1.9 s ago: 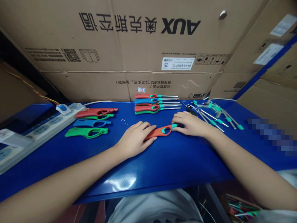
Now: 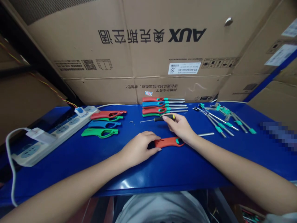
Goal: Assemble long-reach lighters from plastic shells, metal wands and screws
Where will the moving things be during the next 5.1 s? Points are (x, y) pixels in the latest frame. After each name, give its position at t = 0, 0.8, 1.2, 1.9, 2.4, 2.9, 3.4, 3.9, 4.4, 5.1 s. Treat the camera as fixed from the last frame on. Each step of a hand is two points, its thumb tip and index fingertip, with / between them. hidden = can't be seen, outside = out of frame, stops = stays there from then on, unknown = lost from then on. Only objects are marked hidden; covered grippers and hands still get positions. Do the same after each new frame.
orange long-reach lighter: (175, 142) (181, 140) (181, 140) (181, 140) (176, 141) (176, 141) (173, 142) (171, 142) (176, 141) (178, 141)
black and yellow screwdriver: (160, 118) (176, 117) (176, 118) (176, 125) (174, 120) (173, 120) (171, 123) (168, 125) (165, 124) (172, 126)
tiny metal screw: (141, 123) (154, 128) (155, 129) (166, 149) hidden hidden hidden hidden hidden hidden
left hand: (160, 149)/(163, 141) (157, 131)/(157, 127) (156, 131)/(157, 131) (169, 153)/(167, 154) (166, 150)/(166, 136) (164, 150)/(166, 138) (163, 149)/(164, 142) (163, 148)/(163, 142) (165, 150)/(163, 145) (165, 149)/(164, 145)
right hand: (163, 116)/(163, 118) (183, 109)/(182, 111) (182, 109)/(182, 112) (168, 132)/(171, 107) (168, 127)/(173, 103) (169, 126)/(173, 103) (167, 130)/(169, 107) (161, 133)/(160, 113) (159, 125)/(155, 109) (165, 124)/(163, 110)

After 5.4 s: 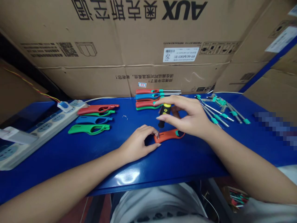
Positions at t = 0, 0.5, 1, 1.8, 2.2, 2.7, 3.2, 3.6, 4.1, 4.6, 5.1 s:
right hand: (161, 118)/(156, 105) (159, 123)/(153, 110) (162, 117)/(148, 103) (162, 115)/(149, 108) (162, 117)/(151, 109) (158, 120)/(154, 107) (161, 113)/(154, 99) (159, 116)/(149, 102) (162, 115)/(150, 107) (158, 122)/(154, 111) (163, 113)/(151, 105)

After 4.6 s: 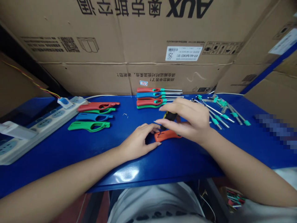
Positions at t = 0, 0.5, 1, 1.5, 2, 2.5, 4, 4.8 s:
orange long-reach lighter: (173, 134) (173, 133) (172, 134) (169, 134) (167, 136) (168, 135) (156, 100) (156, 100)
black and yellow screwdriver: (167, 118) (162, 118) (161, 118) (161, 122) (165, 120) (163, 122) (193, 105) hidden
left hand: (160, 144)/(160, 133) (160, 144)/(160, 133) (160, 143)/(161, 133) (160, 142)/(159, 136) (160, 142)/(160, 136) (161, 143)/(160, 137) (141, 101)/(144, 100) (143, 101)/(144, 97)
right hand: (159, 120)/(155, 110) (165, 112)/(152, 103) (165, 112)/(150, 105) (164, 120)/(150, 112) (155, 124)/(152, 111) (160, 121)/(150, 113) (193, 109)/(195, 106) (183, 106)/(182, 104)

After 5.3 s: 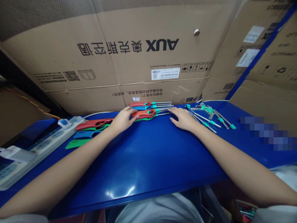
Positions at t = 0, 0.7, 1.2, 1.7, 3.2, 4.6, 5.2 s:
red plastic shell half: (93, 124) (93, 124) (93, 124) (101, 122) (157, 133) (153, 133) (153, 133)
red plastic shell half: (93, 126) (93, 126) (93, 126) (101, 124) (157, 136) (153, 127) (154, 126)
left hand: (138, 116)/(138, 113) (137, 118)/(136, 112) (137, 118)/(135, 112) (110, 124)/(106, 116) (151, 138)/(152, 132) (148, 138)/(146, 130) (147, 138)/(147, 130)
right hand: (171, 118)/(167, 110) (170, 119)/(166, 111) (169, 119)/(165, 112) (173, 117)/(166, 115) (165, 138)/(166, 135) (165, 124)/(166, 125) (165, 123)/(167, 127)

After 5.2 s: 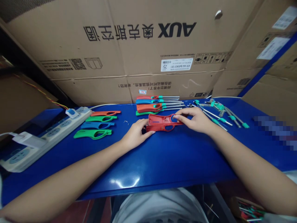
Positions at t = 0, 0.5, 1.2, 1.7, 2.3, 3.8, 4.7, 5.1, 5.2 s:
red plastic shell half: (162, 127) (163, 140) (163, 139) (164, 138) (162, 138) (164, 140) (159, 139) stops
red plastic shell half: (163, 120) (159, 127) (160, 127) (154, 128) stops
black igniter with wires: hidden hidden hidden hidden hidden (209, 105) (158, 125) (157, 134) (156, 134)
left hand: (154, 131)/(154, 123) (154, 131)/(154, 121) (155, 131)/(155, 122) (162, 145)/(163, 136) (157, 142)/(159, 138) (158, 143)/(162, 135) (153, 131)/(151, 118) (155, 137)/(158, 132) (155, 137)/(157, 134)
right hand: (174, 117)/(175, 122) (170, 134)/(176, 137) (170, 134)/(183, 134) (171, 134)/(179, 131) (169, 135)/(168, 133) (207, 110)/(209, 109) (168, 126)/(166, 124) (164, 135)/(160, 133) (164, 136)/(159, 133)

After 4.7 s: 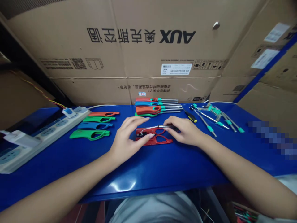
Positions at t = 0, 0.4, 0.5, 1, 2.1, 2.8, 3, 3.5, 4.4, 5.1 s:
black igniter with wires: (157, 127) (155, 136) (155, 136) (155, 137) (151, 137) (158, 131) (159, 139) (163, 137) (160, 141) (160, 138)
left hand: (152, 133)/(150, 120) (154, 140)/(156, 135) (154, 139)/(156, 136) (153, 140)/(155, 138) (156, 142)/(154, 139) (150, 136)/(154, 131) (151, 136)/(154, 135) (152, 138)/(154, 136) stops
right hand: (167, 129)/(165, 127) (163, 138)/(158, 135) (163, 138)/(157, 136) (164, 138)/(160, 137) (167, 138)/(152, 137) (173, 132)/(166, 131) (174, 141)/(167, 141) (176, 138)/(171, 137) (173, 144)/(172, 140) (174, 140)/(172, 140)

